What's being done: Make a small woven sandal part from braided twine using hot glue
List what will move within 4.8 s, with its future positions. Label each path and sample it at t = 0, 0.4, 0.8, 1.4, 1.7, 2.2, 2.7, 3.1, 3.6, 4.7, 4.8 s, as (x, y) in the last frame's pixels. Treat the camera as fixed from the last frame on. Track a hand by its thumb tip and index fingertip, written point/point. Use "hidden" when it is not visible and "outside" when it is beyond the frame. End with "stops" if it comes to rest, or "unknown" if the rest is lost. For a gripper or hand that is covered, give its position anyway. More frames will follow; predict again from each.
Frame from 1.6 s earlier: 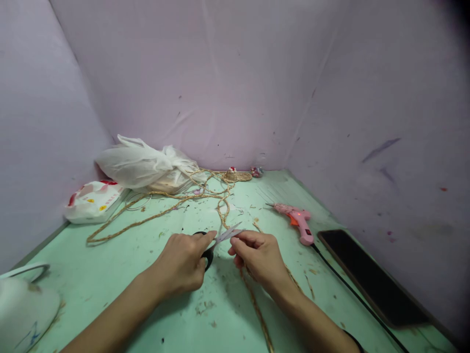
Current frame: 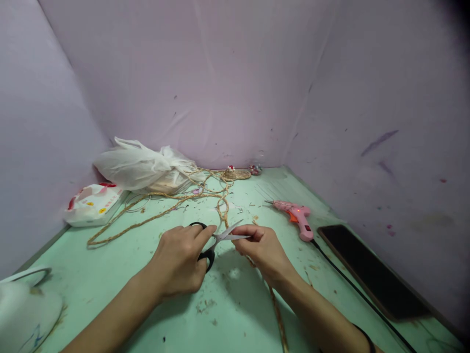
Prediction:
black-handled scissors: (217, 239) (214, 236) (213, 238) (206, 235) (180, 209) (200, 225) (174, 207) (184, 214) hidden (212, 239) (213, 240)
long braided twine: (235, 238) (235, 237) (234, 238) (221, 247) (210, 246) (213, 251) (202, 256) (207, 257) (208, 258) (222, 247) (222, 249)
left hand: (199, 255)/(214, 230) (194, 253)/(211, 227) (189, 252)/(211, 230) (215, 232)/(214, 234) (198, 218)/(189, 209) (219, 235)/(205, 223) (189, 214)/(178, 204) (204, 218)/(189, 210) unknown
right hand: (235, 243)/(226, 236) (237, 241)/(228, 234) (236, 242)/(227, 238) (219, 250)/(227, 247) (214, 257)/(222, 252) (209, 258)/(211, 260) (210, 287)/(213, 289) (210, 298)/(205, 282) (206, 276)/(214, 279) (217, 249)/(222, 245) (218, 247)/(223, 246)

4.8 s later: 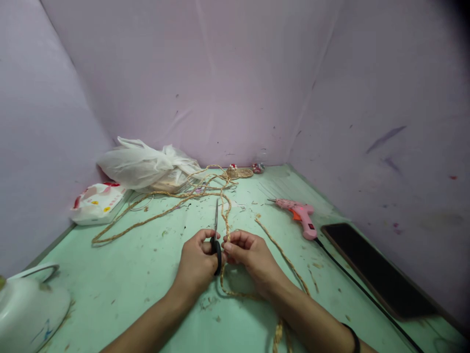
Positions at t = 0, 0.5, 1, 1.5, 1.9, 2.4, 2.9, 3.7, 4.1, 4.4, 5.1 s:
black-handled scissors: (216, 238) (226, 255) (229, 261) (192, 221) (194, 225) (182, 213) (197, 228) (213, 245) (213, 246) (204, 227) (199, 226)
long braided twine: (225, 247) (239, 241) (244, 240) (213, 247) (211, 252) (213, 252) (230, 242) (232, 239) (231, 239) (233, 240) (212, 263)
left hand: (237, 256)/(219, 239) (241, 273)/(229, 257) (244, 277)/(231, 261) (205, 225)/(197, 216) (212, 230)/(198, 218) (199, 219)/(185, 207) (204, 241)/(202, 227) (196, 263)/(219, 238) (195, 264)/(220, 254) (201, 246)/(208, 235) (210, 242)/(204, 222)
right hand: (221, 246)/(226, 244) (236, 227)/(235, 227) (238, 226)/(238, 225) (216, 265)/(215, 261) (213, 273)/(213, 262) (220, 265)/(213, 268) (226, 247)/(230, 247) (228, 247)/(228, 244) (228, 247)/(228, 245) (228, 243)/(230, 239) (213, 294)/(216, 282)

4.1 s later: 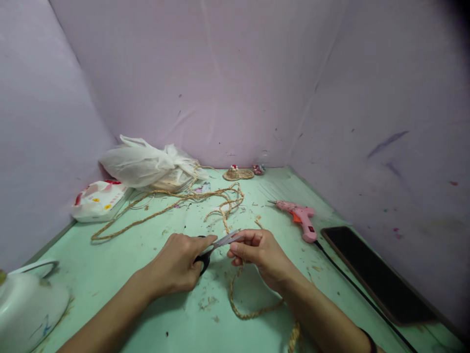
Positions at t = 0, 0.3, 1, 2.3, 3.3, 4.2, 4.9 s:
black-handled scissors: (213, 246) (204, 227) (196, 226) (213, 242) (199, 231) (215, 240) (218, 239)
long braided twine: (231, 239) (233, 240) (211, 262) (231, 238) (223, 244) (226, 246) (227, 245)
left hand: (194, 263)/(220, 254) (200, 245)/(208, 234) (210, 241)/(204, 221) (197, 260)/(214, 233) (214, 237)/(206, 227) (217, 256)/(220, 241) (224, 258)/(223, 243)
right hand: (228, 247)/(228, 246) (228, 243)/(230, 239) (212, 294)/(215, 282) (232, 241)/(227, 237) (220, 246)/(223, 251) (234, 232)/(234, 237) (229, 238)/(223, 239)

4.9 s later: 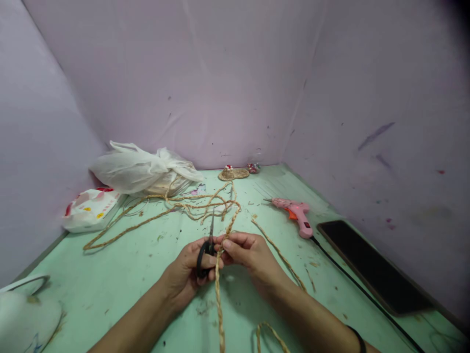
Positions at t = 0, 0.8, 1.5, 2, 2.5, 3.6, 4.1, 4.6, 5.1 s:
black-handled scissors: (209, 243) (212, 240) (208, 247) (208, 248) (158, 244) (130, 262) stops
long braided twine: (222, 247) (231, 238) (224, 238) (223, 238) (231, 234) (212, 248) (203, 267) (207, 261) (224, 250)
left hand: (219, 261)/(218, 245) (198, 259)/(210, 229) (190, 273)/(211, 239) (192, 271)/(214, 257) (146, 250)/(151, 253) (223, 247)/(214, 257) (213, 236)/(207, 247) (218, 242)/(217, 245) (232, 256)/(225, 278)
right hand: (222, 241)/(217, 241) (229, 241)/(221, 237) (226, 245)/(221, 245) (226, 242)/(225, 249) (230, 242)/(226, 237) (214, 258)/(219, 269) (208, 292)/(211, 299) (218, 277)/(214, 279) (218, 248)/(223, 242)

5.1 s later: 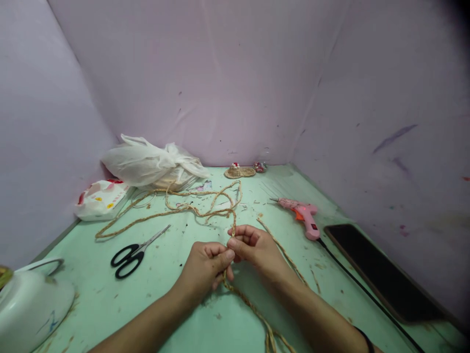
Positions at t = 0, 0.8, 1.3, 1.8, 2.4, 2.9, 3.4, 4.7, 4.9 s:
black-handled scissors: (140, 251) (140, 251) (140, 251) (140, 251) (140, 251) (140, 251) (141, 248) (213, 236) (212, 236)
long braided twine: (231, 245) (242, 260) (243, 261) (240, 258) (228, 249) (227, 249) (240, 245) (244, 236) (244, 236)
left hand: (239, 252)/(231, 273) (245, 285)/(235, 301) (247, 287)/(238, 306) (246, 281)/(242, 296) (237, 260)/(231, 269) (209, 254)/(210, 259) (130, 252)/(141, 248) (193, 246)/(209, 228) (194, 244)/(211, 226)
right hand: (226, 243)/(230, 237) (232, 233)/(236, 243) (237, 227)/(241, 237) (236, 225)/(242, 237) (235, 231)/(231, 238) (229, 236)/(231, 242) (236, 234)/(234, 227) (239, 236)/(244, 224) (239, 236)/(244, 224)

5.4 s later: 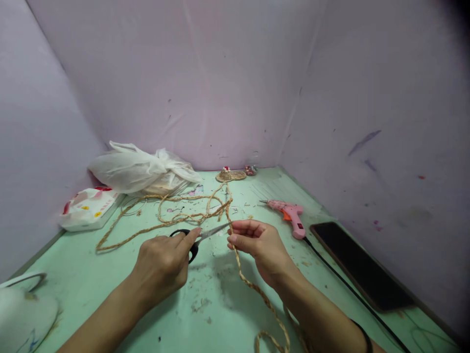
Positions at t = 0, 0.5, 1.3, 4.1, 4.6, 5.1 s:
black-handled scissors: (199, 238) (171, 262) (163, 269) stops
long braided twine: (232, 238) (237, 238) (236, 247) (196, 246) (196, 246) (247, 200)
left hand: (179, 248)/(198, 230) (151, 268)/(159, 270) (212, 253)/(215, 267) unknown
right hand: (227, 238)/(232, 227) (234, 241)/(230, 223) (209, 269)/(210, 276) unknown

